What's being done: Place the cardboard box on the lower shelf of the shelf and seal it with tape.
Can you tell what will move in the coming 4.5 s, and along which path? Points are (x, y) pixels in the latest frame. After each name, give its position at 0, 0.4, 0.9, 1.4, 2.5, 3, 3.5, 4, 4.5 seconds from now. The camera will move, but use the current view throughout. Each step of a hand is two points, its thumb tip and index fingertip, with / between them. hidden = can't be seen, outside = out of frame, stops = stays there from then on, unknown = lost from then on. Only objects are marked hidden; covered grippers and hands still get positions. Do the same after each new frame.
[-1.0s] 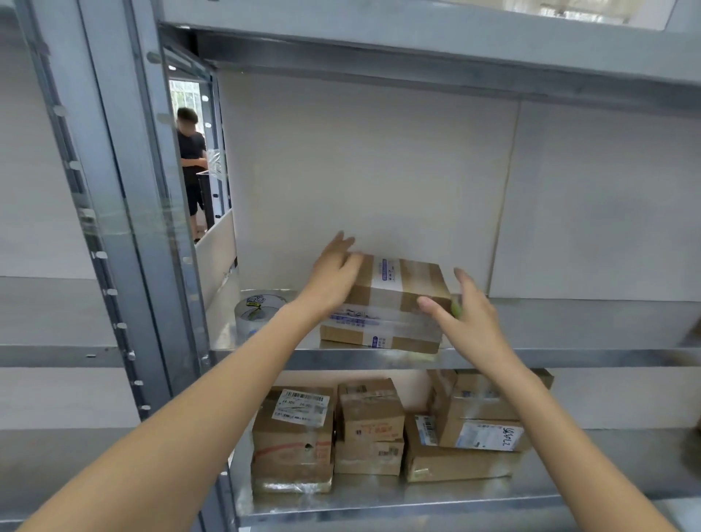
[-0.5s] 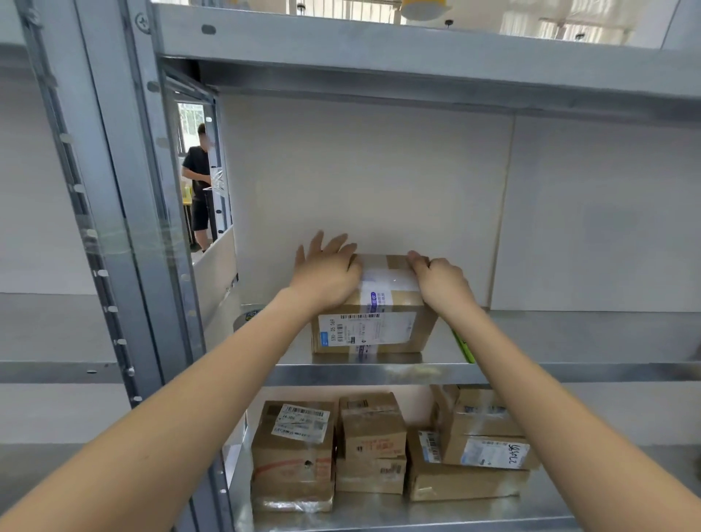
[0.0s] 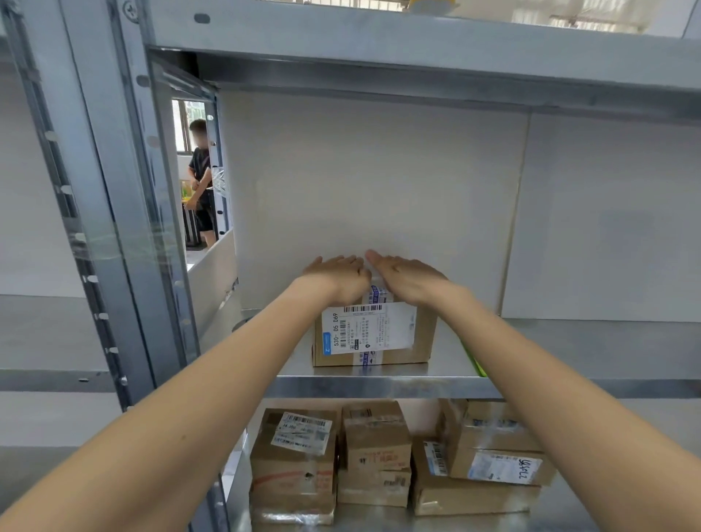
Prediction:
taped cardboard box with blue-printed tape and shipping label: (375, 321) (372, 320) (373, 315) (370, 309) (372, 311) (380, 308) (380, 313) (379, 312) (379, 304)
left hand: (362, 272)/(361, 258) (362, 268)/(357, 255) (346, 279)/(332, 255) (351, 262)/(333, 246) (337, 244)/(338, 251) (355, 250)/(345, 270) (349, 255)/(341, 267) (347, 249)/(324, 268) (327, 265)/(326, 287)
right hand: (368, 254)/(374, 260) (381, 303)/(394, 282) (413, 305)/(413, 280) (414, 262)/(417, 279) (397, 281)/(392, 283) (370, 246)/(385, 253) (373, 273)/(396, 259) (380, 280)/(399, 262) (438, 288)/(428, 316)

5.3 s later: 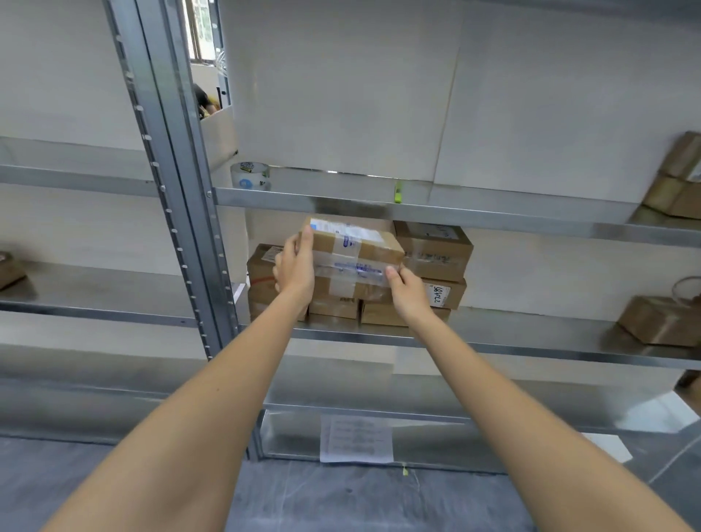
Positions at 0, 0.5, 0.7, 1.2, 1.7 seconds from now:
taped cardboard box with blue-printed tape and shipping label: (350, 258) (352, 258) (348, 246) stops
left hand: (306, 225)/(307, 234) (318, 243)/(322, 247) (315, 235)/(318, 238) (314, 224)/(317, 235) (313, 227)/(315, 238)
right hand: (389, 266)/(381, 270) (383, 265)/(390, 260) (375, 256)/(380, 257) (369, 257)/(371, 252) (365, 260)/(373, 251)

